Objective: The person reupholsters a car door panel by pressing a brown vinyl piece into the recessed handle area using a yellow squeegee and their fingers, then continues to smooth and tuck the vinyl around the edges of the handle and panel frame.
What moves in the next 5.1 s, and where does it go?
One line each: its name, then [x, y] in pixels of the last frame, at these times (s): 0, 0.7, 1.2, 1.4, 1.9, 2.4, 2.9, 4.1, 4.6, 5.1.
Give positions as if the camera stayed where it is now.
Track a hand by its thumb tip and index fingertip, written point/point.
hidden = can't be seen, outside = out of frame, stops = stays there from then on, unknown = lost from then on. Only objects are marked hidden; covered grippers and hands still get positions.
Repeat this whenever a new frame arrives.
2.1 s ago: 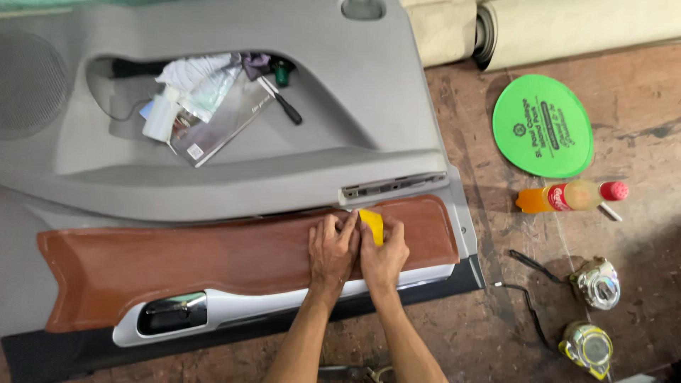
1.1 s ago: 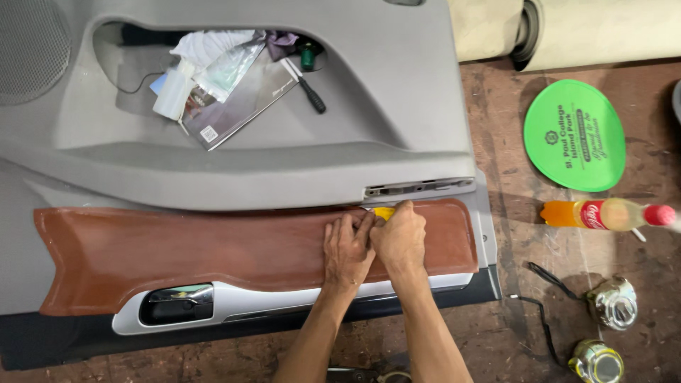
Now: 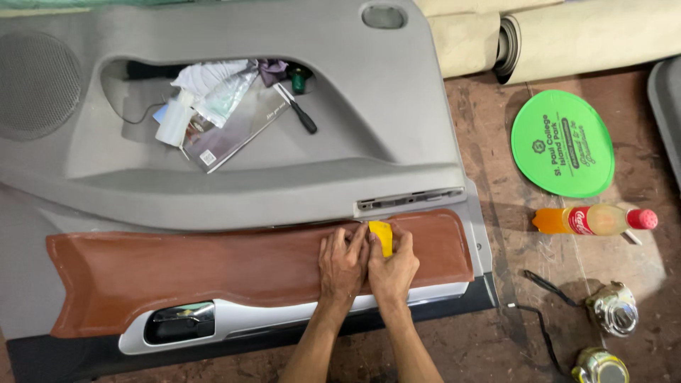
yellow plastic squeegee: [382, 236] [385, 235] [388, 233] [388, 236] [383, 236] [389, 238] [390, 260] [370, 239] stops
left hand: [365, 241]/[364, 222] [364, 238]/[364, 221] [368, 241]/[366, 221] [366, 241]/[367, 221] [363, 240]/[364, 223] [365, 241]/[365, 223] [364, 247]/[363, 226] [347, 255]/[347, 231] stops
right hand: [375, 234]/[392, 225] [379, 233]/[395, 227] [381, 228]/[399, 225] [381, 233]/[401, 228] [376, 233]/[393, 227] [382, 233]/[399, 229] [382, 257]/[401, 248] [365, 238]/[382, 229] stops

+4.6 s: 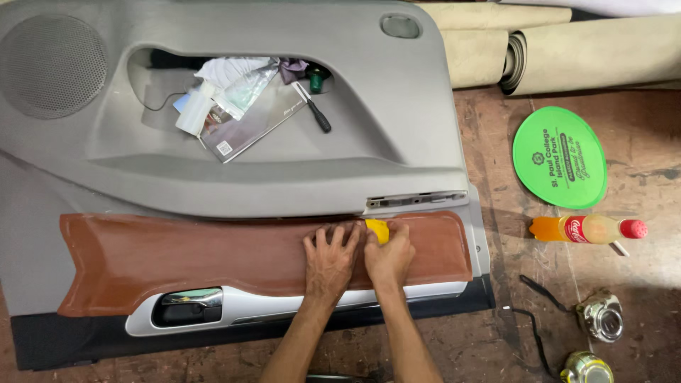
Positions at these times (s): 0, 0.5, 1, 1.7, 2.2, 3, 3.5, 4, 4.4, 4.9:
yellow plastic squeegee: [378, 230] [377, 233] [371, 236] [372, 237] [371, 228] [383, 232] [400, 260] [405, 257] [413, 276] [406, 270]
left hand: [351, 246]/[357, 222] [355, 244]/[358, 221] [355, 242]/[352, 221] [358, 239]/[355, 220] [353, 244]/[354, 223] [354, 243]/[352, 224] [356, 249]/[356, 228] [366, 311]/[369, 286] [371, 307]/[376, 288] [367, 305]/[372, 288]
right hand: [372, 228]/[390, 224] [371, 231]/[388, 224] [366, 237]/[381, 230] [366, 236]/[385, 230] [365, 225]/[382, 222] [377, 231]/[391, 224] [397, 264]/[408, 251] [402, 267]/[412, 243] [409, 283]/[416, 257] [402, 278]/[408, 252]

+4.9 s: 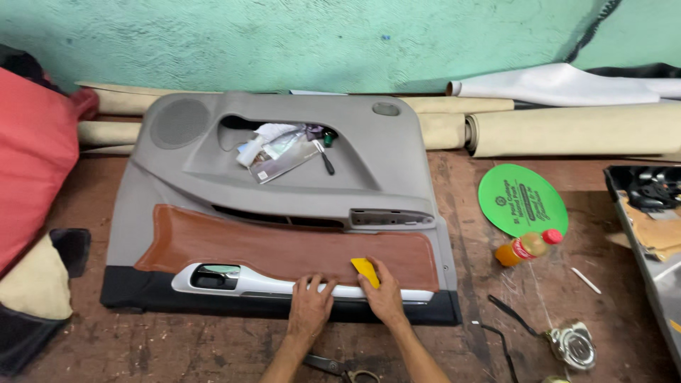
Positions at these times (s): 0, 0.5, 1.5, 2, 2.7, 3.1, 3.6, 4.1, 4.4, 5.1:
yellow plastic squeegee: [366, 270] [367, 267] [387, 246] [383, 242] [374, 237] [372, 238] [375, 240] [383, 240] [384, 239] [391, 239]
left hand: [331, 296]/[335, 279] [330, 295]/[335, 278] [366, 289]/[370, 271] [380, 292]/[380, 269] [378, 290]/[376, 265] [374, 290]/[375, 268] [378, 292]/[378, 270] [376, 288]/[377, 268] stops
right hand: [361, 275]/[369, 256] [362, 273]/[371, 254] [384, 251]/[390, 236] [375, 249]/[384, 236] [368, 239]/[377, 230] [366, 241]/[374, 231] [369, 245]/[377, 234] [376, 242]/[385, 233] [378, 243]/[386, 233] [385, 242]/[392, 233]

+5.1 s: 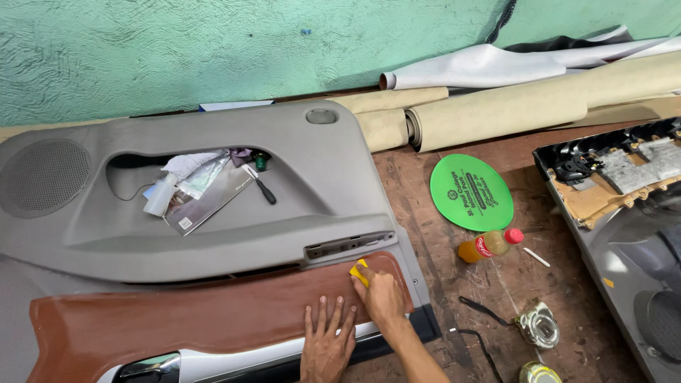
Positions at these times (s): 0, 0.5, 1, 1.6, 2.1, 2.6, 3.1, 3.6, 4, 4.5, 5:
yellow plastic squeegee: [360, 272] [360, 275] [355, 271] [370, 278] [372, 272] [369, 273] [373, 279] [377, 286] [376, 276] [372, 271] [364, 267]
left hand: [354, 331]/[352, 307] [355, 332]/[354, 308] [356, 336]/[353, 310] [357, 332]/[356, 308] [355, 331]/[354, 307] [355, 332]/[353, 308] [374, 264]/[377, 253] [375, 259]/[377, 252] [372, 265]/[378, 252] [358, 266]/[364, 254] [351, 266]/[355, 246]
right hand: [353, 278]/[359, 265] [353, 279]/[359, 265] [348, 270]/[359, 261] [362, 280]/[377, 270] [362, 276]/[378, 263] [360, 275]/[373, 266] [371, 283]/[377, 266] [370, 282]/[380, 260] [373, 280]/[379, 259] [365, 276]/[375, 259] [355, 268]/[368, 256]

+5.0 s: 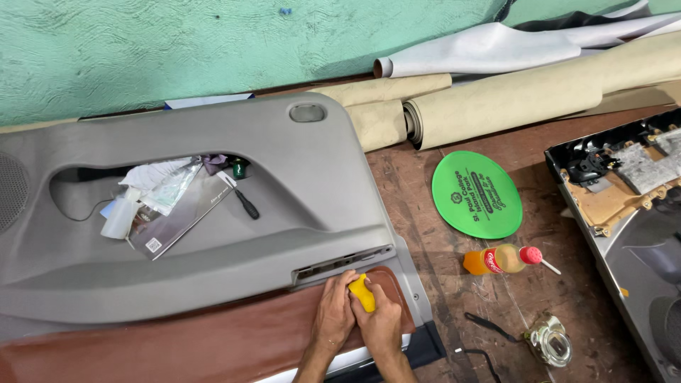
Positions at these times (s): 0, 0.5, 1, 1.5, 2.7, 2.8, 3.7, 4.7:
yellow plastic squeegee: [362, 293] [357, 290] [362, 303] [364, 306] [366, 292] [369, 293] [365, 292] [374, 298]
left hand: [347, 292]/[351, 270] [331, 296]/[336, 273] [334, 294]/[340, 275] [334, 295]/[342, 274] [353, 299]/[357, 275] [351, 298]/[357, 275] [348, 297]/[353, 273] [346, 296]/[348, 275]
right hand: [352, 294]/[365, 279] [348, 289]/[365, 281] [352, 304]/[367, 290] [353, 307]/[369, 294] [357, 294]/[373, 281] [359, 295]/[375, 280] [354, 294]/[370, 279] [364, 301]/[379, 289]

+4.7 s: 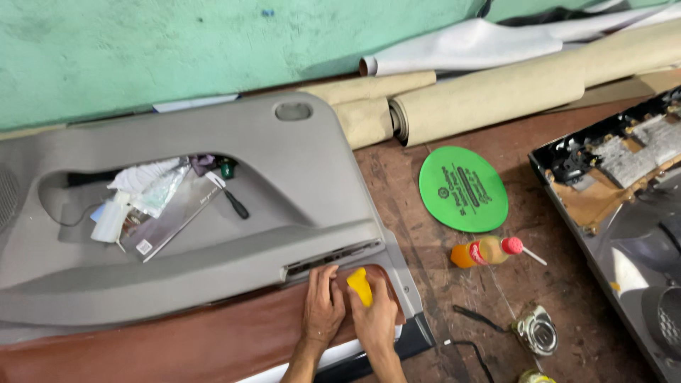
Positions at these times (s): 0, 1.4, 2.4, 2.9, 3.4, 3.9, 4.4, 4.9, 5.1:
yellow plastic squeegee: [361, 286] [373, 337] [351, 329] [349, 322] [346, 325] [349, 319] [339, 323] [343, 324] [349, 323]
left hand: [334, 284]/[336, 264] [343, 351]/[338, 346] [342, 342]/[337, 335] [338, 340]/[333, 338] [339, 347]/[337, 339] [334, 344]/[333, 342] [338, 341]/[334, 336] stops
right hand: [351, 289]/[366, 278] [378, 341]/[376, 330] [364, 322]/[360, 318] [353, 326]/[355, 314] [353, 320]/[355, 311] [351, 329]/[354, 319] [343, 326]/[342, 314] [349, 325]/[345, 316] [351, 330]/[352, 317]

